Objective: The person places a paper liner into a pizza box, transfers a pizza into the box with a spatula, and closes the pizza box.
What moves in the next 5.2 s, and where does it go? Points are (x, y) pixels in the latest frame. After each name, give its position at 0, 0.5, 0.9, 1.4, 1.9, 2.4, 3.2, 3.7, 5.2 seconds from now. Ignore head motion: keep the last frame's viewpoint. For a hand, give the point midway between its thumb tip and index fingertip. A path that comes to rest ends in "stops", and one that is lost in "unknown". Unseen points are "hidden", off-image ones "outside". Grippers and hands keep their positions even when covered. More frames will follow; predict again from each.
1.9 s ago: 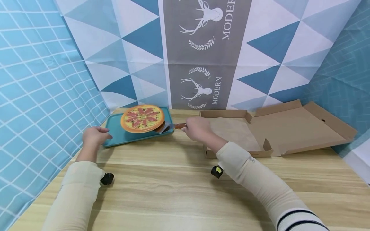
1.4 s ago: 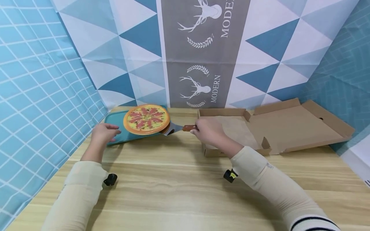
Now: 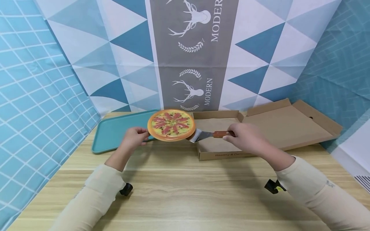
round toy pizza: (171, 124) (188, 126) (198, 124) (206, 121) (217, 124) (221, 130) (222, 133) stops
metal spatula with wooden handle: (209, 135) (226, 136) (234, 136) (241, 136) (251, 138) (256, 143) (256, 145) (255, 145) (252, 140)
left hand: (146, 133) (162, 138) (169, 140) (176, 142) (185, 144) (194, 141) stops
right hand: (224, 138) (242, 141) (251, 143) (259, 143) (269, 146) (272, 150) (272, 151) (270, 151) (267, 140)

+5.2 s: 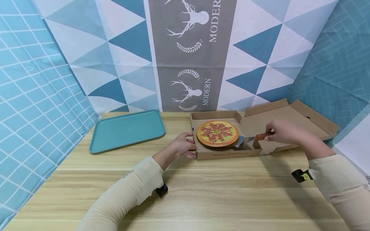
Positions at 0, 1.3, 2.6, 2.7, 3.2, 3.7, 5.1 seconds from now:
metal spatula with wooden handle: (250, 139) (252, 133) (263, 134) (266, 133) (269, 132) (271, 130) (231, 131)
left hand: (192, 141) (192, 141) (192, 141) (192, 141) (192, 141) (192, 142) (180, 135)
right hand: (265, 140) (267, 124) (282, 117) (285, 115) unknown

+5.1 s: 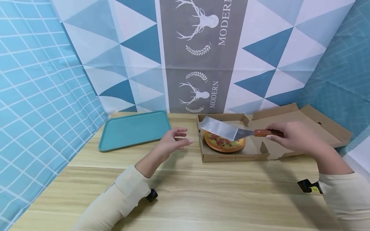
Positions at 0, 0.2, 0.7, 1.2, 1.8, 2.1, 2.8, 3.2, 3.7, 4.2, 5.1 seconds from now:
metal spatula with wooden handle: (238, 133) (236, 135) (222, 139) (211, 140) (197, 135) (185, 136) (167, 134) (164, 133) (161, 131) (155, 131) (152, 127)
left hand: (187, 136) (184, 137) (179, 145) (177, 144) (177, 150) (178, 151) (178, 152) (178, 153) (173, 152) (170, 152) (170, 151)
right hand: (266, 135) (262, 137) (246, 141) (235, 143) (220, 138) (206, 138) (189, 137) (185, 135) (179, 132) (172, 132) (168, 128)

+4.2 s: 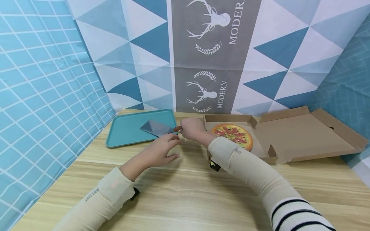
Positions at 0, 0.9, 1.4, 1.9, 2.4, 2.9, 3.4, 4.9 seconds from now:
left hand: (177, 151) (177, 150) (179, 151) (181, 150) (183, 148) (189, 147) (197, 146) (208, 155)
right hand: (179, 132) (175, 127) (178, 124) (188, 123) (209, 128) (228, 129) (257, 118) unknown

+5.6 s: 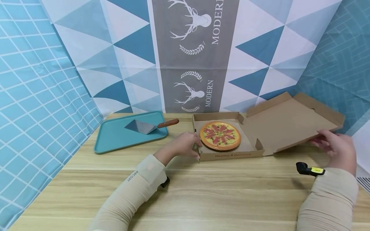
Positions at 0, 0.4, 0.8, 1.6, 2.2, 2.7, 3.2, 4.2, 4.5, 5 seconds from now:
round toy pizza: (220, 136) (219, 137) (218, 140) (216, 144) (217, 145) (220, 147) stops
cardboard pizza box: (259, 130) (256, 125) (247, 124) (235, 126) (234, 126) (228, 127) (224, 127) (225, 126) (225, 125) (224, 122)
left hand: (198, 154) (199, 159) (204, 169) unknown
right hand: (318, 128) (305, 116) (289, 111) (270, 110) (270, 104) (262, 102) (254, 101) (247, 109) (249, 107) (248, 100)

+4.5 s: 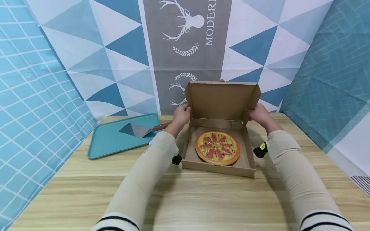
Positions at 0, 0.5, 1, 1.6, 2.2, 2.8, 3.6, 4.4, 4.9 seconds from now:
round toy pizza: (217, 148) (217, 148) (217, 148) (217, 148) (217, 148) (217, 148) (217, 148) (215, 144) (213, 140)
cardboard pizza box: (220, 126) (219, 124) (217, 122) (216, 123) (217, 126) (218, 131) (219, 138) (219, 137) (217, 133)
left hand: (187, 106) (186, 104) (183, 101) (183, 102) (185, 109) (182, 110) (180, 116) (186, 121) (186, 119)
right hand: (244, 108) (243, 101) (240, 96) (238, 99) (238, 107) (240, 118) (254, 123) (250, 121) (246, 119)

